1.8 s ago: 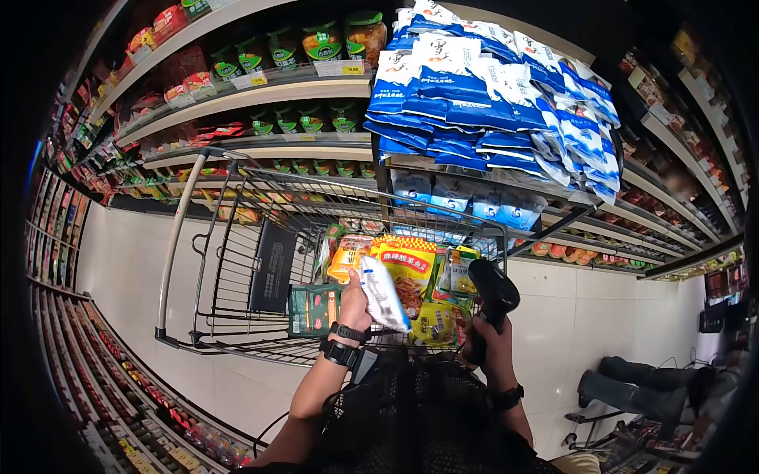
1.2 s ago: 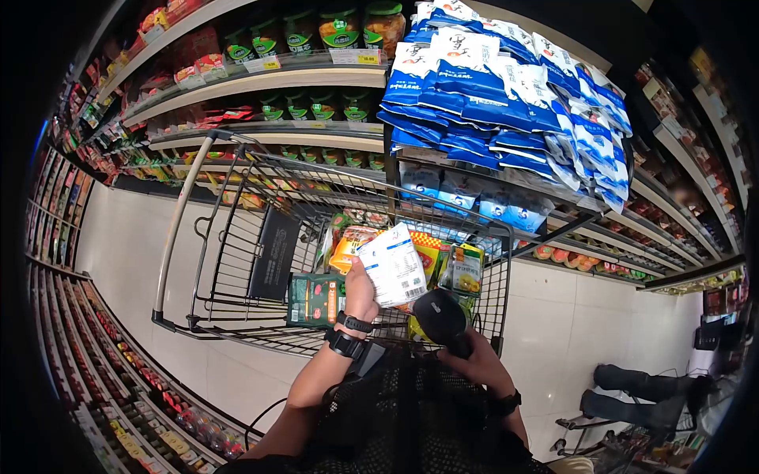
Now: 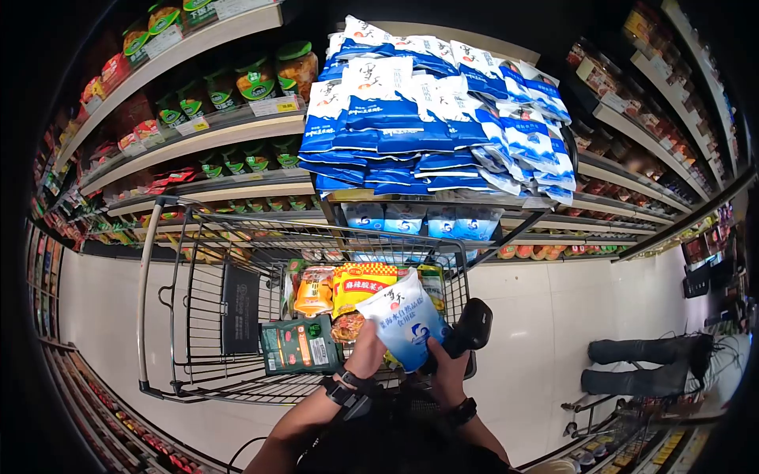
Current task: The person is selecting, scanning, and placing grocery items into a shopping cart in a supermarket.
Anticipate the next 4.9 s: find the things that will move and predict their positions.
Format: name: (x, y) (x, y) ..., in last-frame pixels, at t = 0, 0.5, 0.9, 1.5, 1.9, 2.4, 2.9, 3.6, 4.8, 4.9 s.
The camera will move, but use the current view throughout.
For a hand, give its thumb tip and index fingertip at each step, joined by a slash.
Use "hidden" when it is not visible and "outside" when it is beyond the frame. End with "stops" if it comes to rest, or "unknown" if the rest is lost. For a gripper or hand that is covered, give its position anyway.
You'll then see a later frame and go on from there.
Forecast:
black handheld barcode scanner: (468, 331) (508, 331) (509, 330) (501, 320) (500, 321) (496, 310) (494, 329) (482, 335) stops
light blue and white salt bag: (404, 319) (428, 226) (426, 221) hidden hidden hidden hidden hidden hidden hidden
left hand: (382, 316)/(393, 302) (429, 229)/(426, 218) (428, 204)/(424, 199) (411, 209)/(406, 203) (410, 212)/(406, 208) (418, 238)/(417, 236) (361, 331)/(356, 331) (359, 333)/(343, 323) (338, 330)/(334, 333) (344, 329)/(338, 330)
right hand: (431, 338)/(443, 328) (482, 335)/(493, 323) (489, 333)/(497, 324) (481, 325)/(488, 316) (481, 326)/(486, 318) (478, 322)/(482, 312) (474, 337)/(479, 325) (470, 339)/(467, 332) stops

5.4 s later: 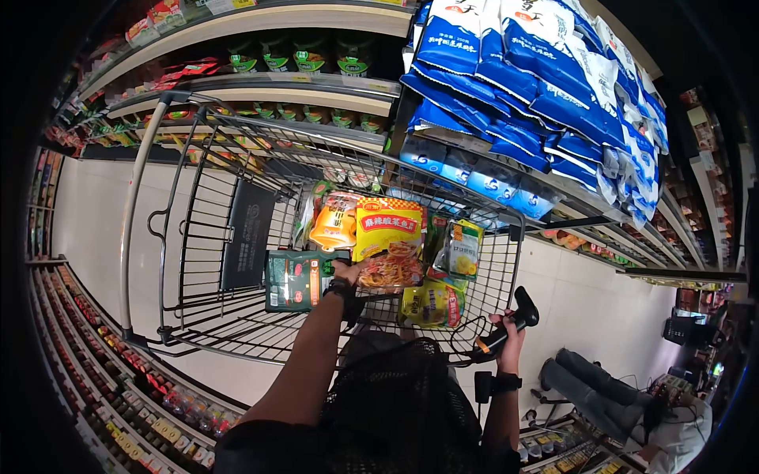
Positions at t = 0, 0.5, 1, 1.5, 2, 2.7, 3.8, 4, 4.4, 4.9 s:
yellow and red fish seasoning pouch: (388, 244) (399, 243) (359, 254) (309, 274) (326, 278) (321, 286) (331, 300) (335, 307) (334, 315) (339, 322)
dark green packet: (299, 281) (299, 281) (299, 281) (299, 281) (299, 281) (299, 281) (275, 283) (273, 292) (274, 301) (279, 318)
dark green and orange flat pack: hidden hidden hidden hidden hidden hidden (323, 265) (318, 272) (307, 280) (296, 311)
left hand: (371, 256)/(354, 256) (394, 259)/(391, 247) (345, 276)/(347, 266) (321, 286)/(327, 288) (324, 254)/(317, 252) (356, 282)/(356, 266) (342, 302)/(340, 276) (342, 310)/(338, 282) (351, 298)/(323, 279) (344, 331)/(328, 309)

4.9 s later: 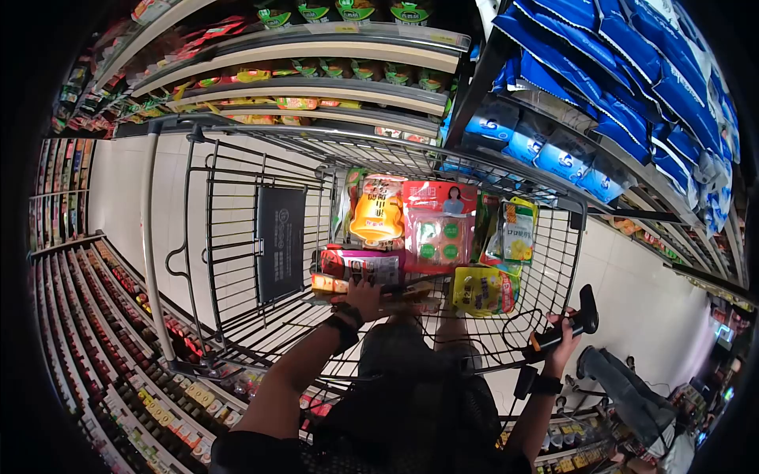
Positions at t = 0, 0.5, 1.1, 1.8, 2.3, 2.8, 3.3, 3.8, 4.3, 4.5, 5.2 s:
dark green packet: (320, 299) (312, 280) stops
magenta and white packet: (362, 265) (361, 256) (360, 255) (372, 283) (375, 285) hidden hidden hidden hidden hidden hidden
left hand: (390, 308)/(374, 284) (388, 280)/(368, 255) (378, 279)/(371, 252) (379, 296)/(367, 268) (381, 298)/(367, 274) (385, 253)/(370, 238) (384, 263)/(367, 249) (370, 280)/(359, 270) (366, 288)/(355, 277) (359, 281)/(351, 269) (362, 277)/(354, 273)

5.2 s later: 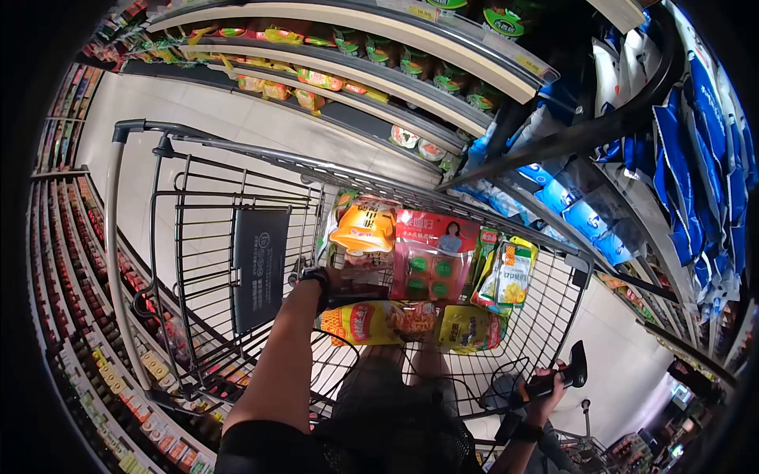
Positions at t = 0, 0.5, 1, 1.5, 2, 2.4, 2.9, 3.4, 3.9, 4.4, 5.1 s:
white and navy salt bag: hidden hidden (299, 275) (325, 265) (378, 312) (476, 277) (489, 247) stops
white salt bags with bright blue bands: hidden hidden hidden (352, 269) (400, 340) (436, 284) (447, 243) stops
left hand: (349, 282)/(340, 275) (343, 280)/(336, 275) (332, 283)/(330, 277) (317, 265)/(327, 253) (362, 318)/(383, 310) (456, 262)/(445, 253) (373, 265)/(374, 257) (349, 223)/(344, 217) (348, 225)/(350, 212) (360, 199)/(362, 188) (354, 221)/(356, 213)
right hand: (561, 370)/(561, 357) (560, 369)/(561, 357) (563, 368)/(562, 355) (562, 367)/(562, 355) (563, 363)/(564, 351) (562, 363)/(564, 351) (557, 370)/(560, 357) (543, 362)/(557, 356) stops

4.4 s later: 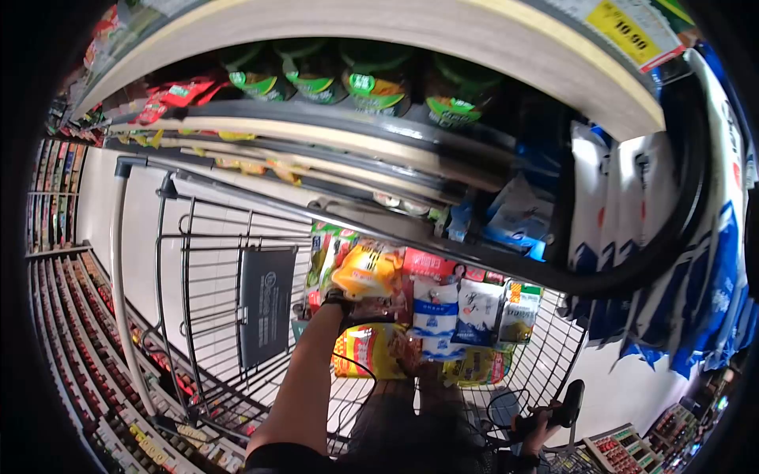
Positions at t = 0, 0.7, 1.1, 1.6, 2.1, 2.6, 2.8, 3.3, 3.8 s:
black handheld barcode scanner: (567, 409) (566, 408) (567, 412) (578, 473) outside outside outside (574, 451) (616, 446)
white and navy salt bag: hidden hidden (319, 268) (426, 345) (417, 374) (402, 352) (409, 367) (503, 335) (616, 215)
left hand: (357, 279)/(357, 266) (355, 305)/(355, 296) (325, 337)/(326, 322) outside outside outside outside (536, 442)/(530, 428) unknown
right hand: (543, 411)/(556, 402) (543, 408)/(554, 399) (545, 414)/(554, 400) outside/(559, 463) outside outside outside outside/(558, 444) outside/(606, 422)

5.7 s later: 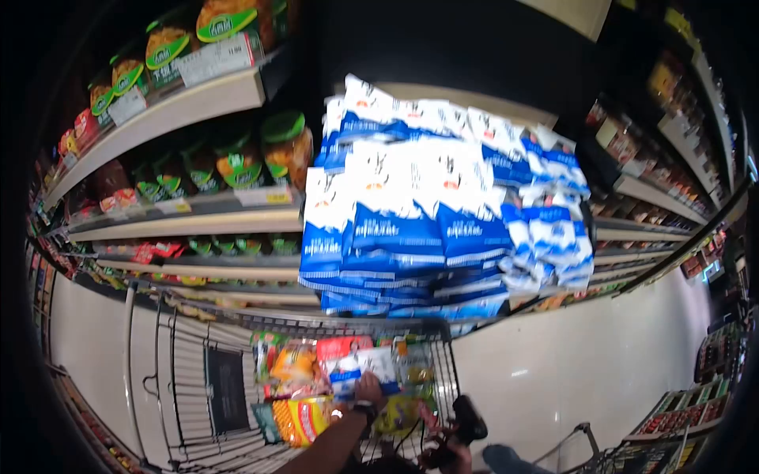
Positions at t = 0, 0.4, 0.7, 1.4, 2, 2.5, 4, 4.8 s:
black handheld barcode scanner: (465, 424) (461, 428) (428, 429) (351, 462) (445, 429) (458, 419) (455, 424) (440, 422)
white and navy salt bag: (371, 369) (359, 375) (321, 409) (297, 400) (330, 192) (332, 211) (315, 234) (334, 221)
left hand: (381, 372)/(374, 357) (372, 384)/(377, 368) (309, 407)/(313, 393) (288, 414)/(294, 388) (326, 245)/(365, 194) (321, 257)/(346, 192) (334, 234)/(348, 197) (364, 210)/(353, 167)
right hand: (452, 437)/(450, 418) (444, 448)/(443, 429) (422, 449)/(417, 428) outside (427, 459)/(430, 445) (439, 445)/(443, 433) (439, 446)/(436, 423) (425, 442)/(425, 431)

